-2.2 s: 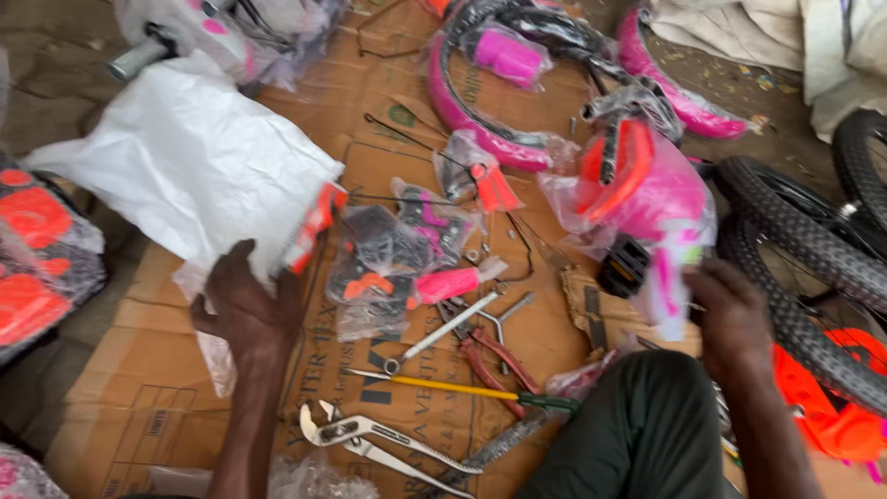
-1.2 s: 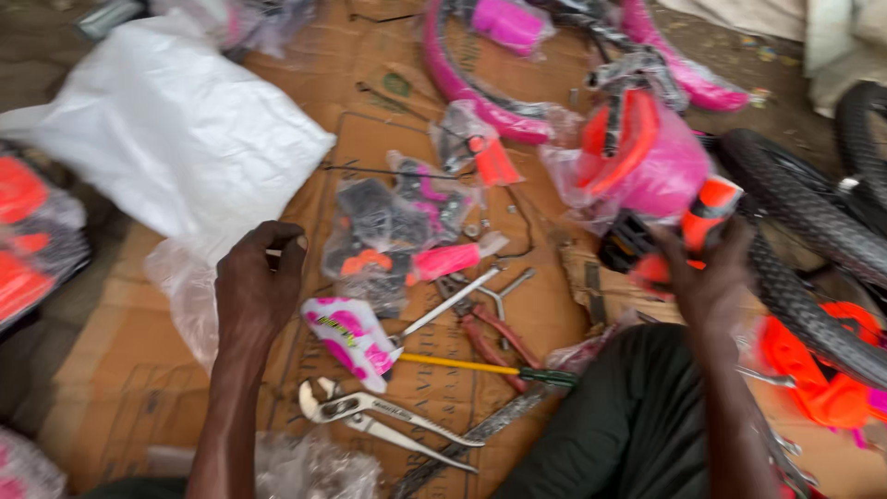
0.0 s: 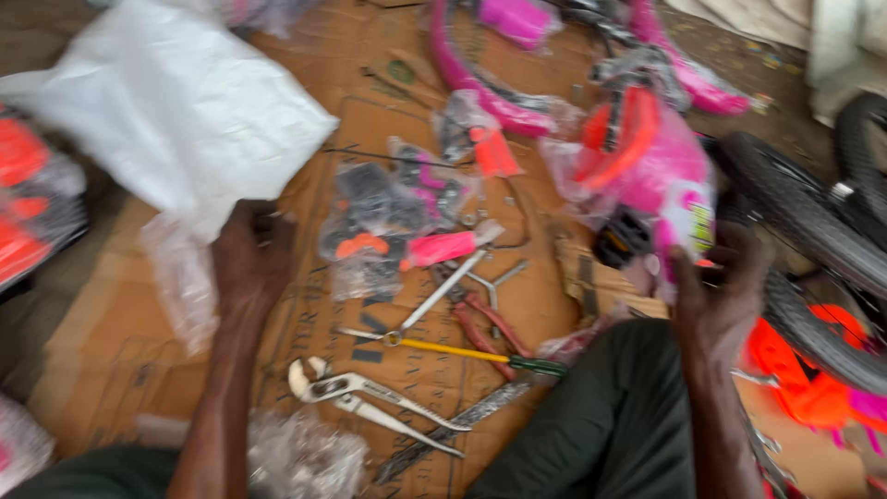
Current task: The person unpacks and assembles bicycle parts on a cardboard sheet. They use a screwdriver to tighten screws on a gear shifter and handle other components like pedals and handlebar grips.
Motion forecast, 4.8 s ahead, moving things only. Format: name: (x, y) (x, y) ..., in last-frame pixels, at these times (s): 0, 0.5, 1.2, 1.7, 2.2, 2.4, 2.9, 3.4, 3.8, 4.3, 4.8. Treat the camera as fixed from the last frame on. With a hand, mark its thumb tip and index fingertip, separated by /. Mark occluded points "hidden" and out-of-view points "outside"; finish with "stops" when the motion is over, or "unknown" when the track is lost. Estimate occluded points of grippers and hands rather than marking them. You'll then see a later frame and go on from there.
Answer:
white and pink plastic frame cover: (685, 236) (697, 277) (713, 336) stops
black bicycle pedal: (363, 194) (363, 194) (352, 231) (382, 260) (350, 244) (364, 237) (356, 238) (359, 254) (351, 219) (355, 257) (377, 229)
clear plastic pedal bag: (366, 200) (366, 200) (350, 228) (380, 251) (349, 225) (362, 224) (355, 226) (354, 245) (344, 216) (349, 250) (365, 230)
left hand: (286, 212)/(270, 207) (334, 261)/(347, 212) (343, 242)/(337, 191) (360, 241)/(352, 235) (349, 219)/(341, 222) (356, 223)/(350, 223) (356, 223)/(345, 226) (346, 217)/(345, 227) (370, 250)/(367, 247) (336, 230)/(314, 239) (345, 224)/(351, 245)
right hand: (664, 257)/(697, 244) (682, 273)/(701, 259) (382, 207)/(378, 198) (383, 222)/(375, 212) (359, 233)/(355, 205) (361, 229)/(360, 214) (361, 229)/(362, 222) (357, 217)/(360, 210) (387, 179)/(391, 174) (366, 232)/(362, 200) (408, 187)/(408, 187)

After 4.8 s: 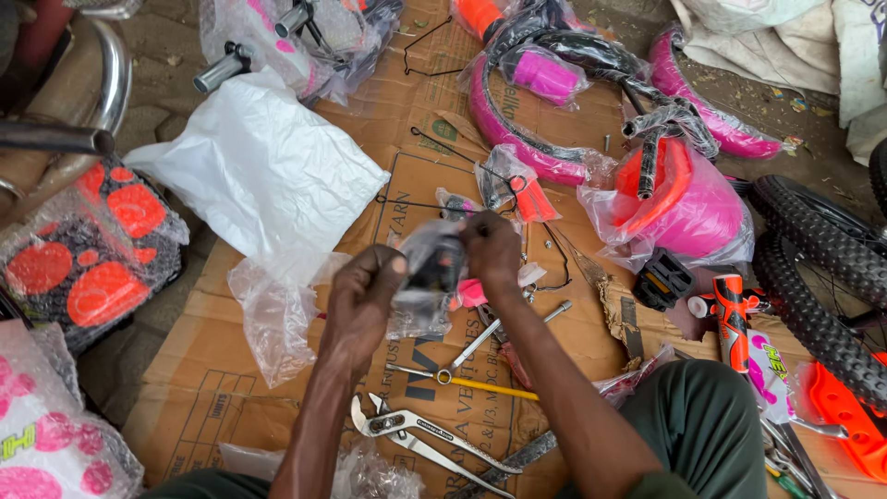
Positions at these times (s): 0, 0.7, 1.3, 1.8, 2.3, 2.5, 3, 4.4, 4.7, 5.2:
black bicycle pedal: (435, 265) (434, 275) (411, 316) (423, 299) (402, 309) (424, 301) (428, 312) (667, 299) stops
clear plastic pedal bag: (424, 266) (418, 284) (413, 310) (400, 303) (355, 295) (382, 289) (357, 294) (429, 286) (389, 269) (167, 393)
crumpled empty clear plastic bag: (274, 313) (274, 313) (274, 313) (274, 313) (274, 313) (274, 313) (274, 313) (274, 313) (274, 313) (158, 402)
left hand: (407, 261)/(411, 280) (373, 249)/(414, 265) (394, 255)/(412, 245) (355, 239)/(372, 237) (346, 273)/(359, 268) (360, 254)/(381, 257) (329, 254)/(348, 259) (385, 267)/(382, 253) (282, 222)/(309, 224) (141, 239)/(154, 249)
right hand: (458, 229)/(458, 229) (462, 230)/(451, 221) (444, 274)/(402, 281) (414, 317)/(419, 273) (403, 342)/(408, 276) (412, 332)/(422, 272) (421, 340)/(430, 285) (533, 320)/(551, 266) (389, 283)/(399, 243) (263, 391)/(252, 371)

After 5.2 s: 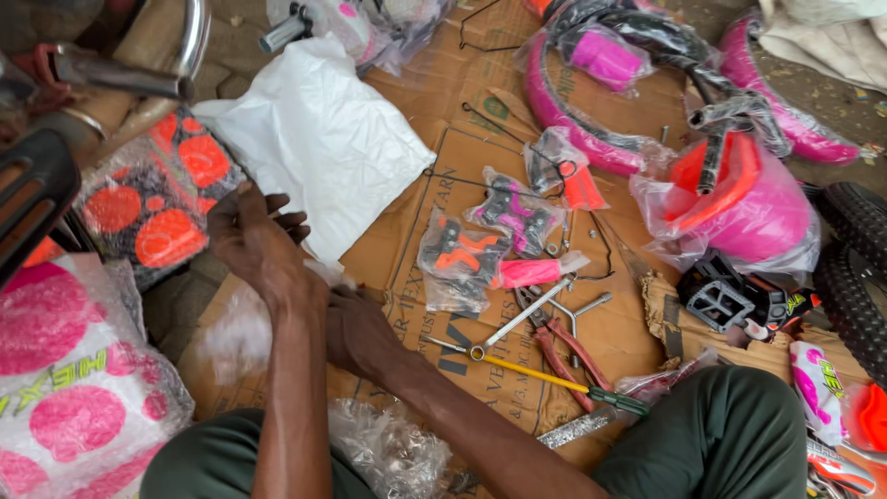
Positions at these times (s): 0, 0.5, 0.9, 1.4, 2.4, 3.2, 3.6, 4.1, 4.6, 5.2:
clear plastic pedal bag: (247, 330) (229, 352) hidden hidden hidden hidden hidden hidden hidden hidden
crumpled empty clear plastic bag: (238, 337) (223, 355) hidden hidden hidden hidden hidden hidden hidden hidden
orange and black X-shaped bike part: (462, 254) (462, 254) (462, 254) (462, 254) (471, 261) (489, 229) (472, 263) (467, 278) (423, 276) (447, 290)
clear plastic wrapper of X-shaped part: (459, 255) (459, 255) (459, 255) (459, 255) (476, 253) (492, 226) (479, 260) (475, 278) (462, 270) (471, 287)
left hand: (244, 188)/(252, 199) (267, 194)/(269, 196) (294, 187)/(294, 190) (375, 208)/(376, 209) (458, 243)/(454, 246) (488, 254)/(491, 258) (463, 242)/(462, 253) (460, 240)/(461, 235) (395, 237)/(395, 233) (445, 234)/(440, 229)
right hand: (326, 340)/(317, 321) (324, 361)/(324, 355) (324, 407)/(327, 390) (495, 312)/(471, 290) (519, 215)/(521, 205) (511, 236)/(507, 236) (493, 265)/(499, 222) (481, 256)/(482, 262) (510, 283)/(492, 271) (479, 264)/(478, 253)

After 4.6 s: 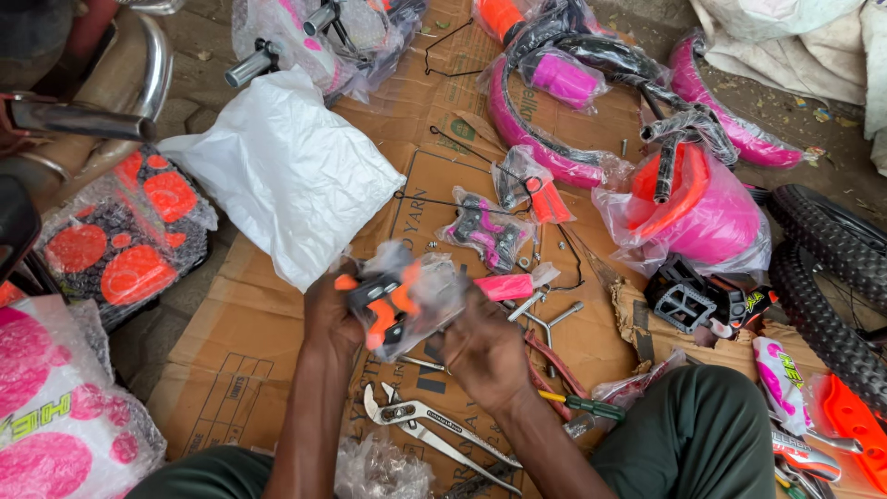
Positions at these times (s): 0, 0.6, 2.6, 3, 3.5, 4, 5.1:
orange and black X-shaped bike part: (381, 302) (407, 315) (322, 208) (378, 229) (369, 234) (373, 247) (328, 220)
clear plastic wrapper of X-shaped part: (419, 294) (429, 311) (359, 390) (272, 413) (258, 411) stops
yellow screwdriver with green handle: (543, 395) (543, 395) (543, 395) (543, 395) (506, 387) (533, 405) (462, 350)
left hand: (354, 263)/(353, 259) (404, 258)/(399, 253) (303, 216)/(301, 207) (373, 225)/(360, 212) (352, 227)/(352, 219) (372, 241)/(363, 229) (370, 240)/(353, 216)
right hand: (466, 304)/(448, 292) (437, 286)/(437, 275) (364, 428)/(349, 416) (324, 489)/(317, 468) (545, 404)/(534, 364) (605, 427)/(598, 422) (531, 406)/(513, 398)

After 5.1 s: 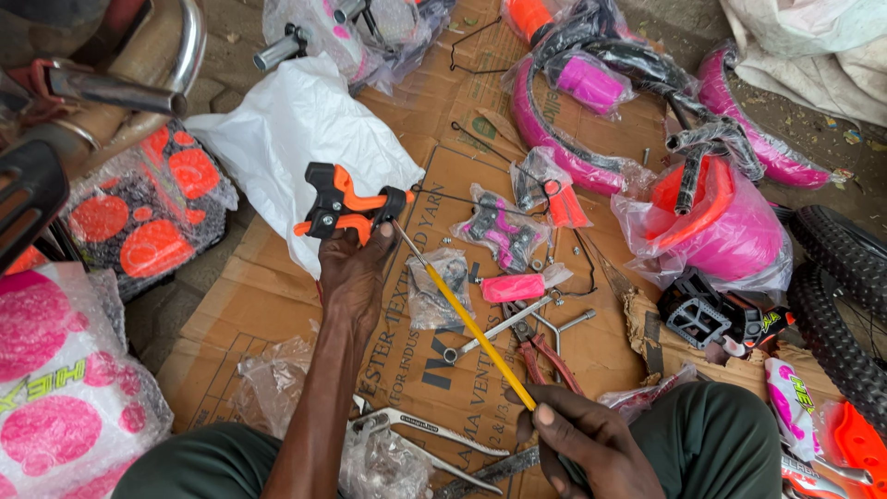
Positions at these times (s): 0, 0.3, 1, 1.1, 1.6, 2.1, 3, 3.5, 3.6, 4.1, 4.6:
orange and black X-shaped bike part: (352, 205) (344, 204) (363, 206) (368, 208) (370, 208) (364, 205) (383, 211) (385, 208) (383, 202) (373, 201) (378, 210)
yellow screwdriver with green handle: (481, 337) (470, 340) (486, 345) (487, 343) (494, 335) (494, 334) (507, 338) (509, 339) (498, 357) (487, 346) (482, 351)
left hand: (392, 228)/(377, 203) (387, 227)/(375, 206) (401, 239)/(385, 215) (402, 241)/(389, 217) (403, 245)/(394, 223) (402, 243)/(391, 226) (409, 254)/(395, 223) (417, 251)/(369, 205) (413, 246)/(363, 203) (399, 240)/(360, 200) (393, 246)/(371, 207)
right hand: (542, 401)/(523, 393) (528, 393)/(506, 419) (534, 392)/(512, 396) (525, 399)/(517, 381) (546, 395)/(540, 373) (537, 401)/(534, 371) (558, 412)/(554, 370) (551, 418)/(549, 396) (543, 428)/(545, 398) (536, 425)/(537, 384) (522, 425)/(524, 381)

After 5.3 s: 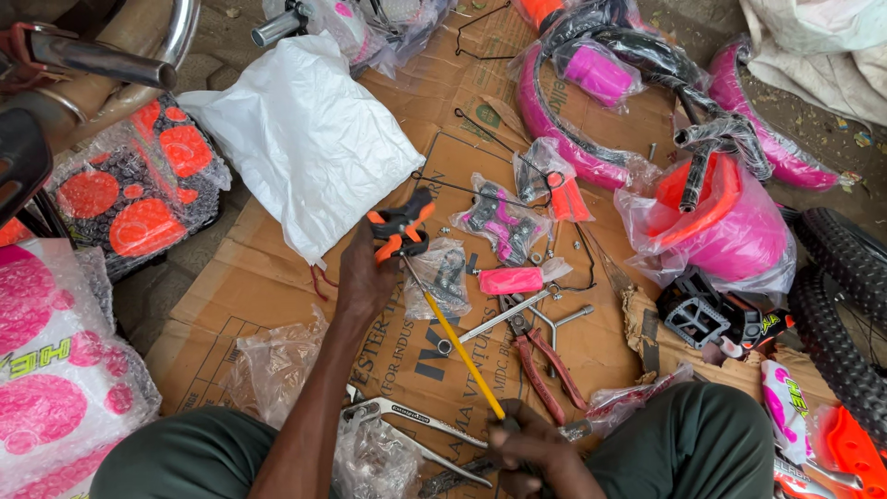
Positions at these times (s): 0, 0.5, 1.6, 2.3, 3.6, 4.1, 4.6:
orange and black X-shaped bike part: (401, 226) (409, 230) (396, 225) (379, 232) (393, 227) stops
yellow screwdriver with green handle: (468, 363) (472, 364) (463, 363) (458, 357) (476, 341) stops
left hand: (392, 258)/(382, 216) (392, 262)/(389, 224) (393, 261)/(380, 224) (377, 220)/(401, 216) (403, 238)/(383, 216) stops
right hand: (502, 428)/(492, 415) (518, 413)/(490, 408) (494, 416)/(481, 413) (490, 439)/(494, 395) (515, 422)/(512, 374) stops

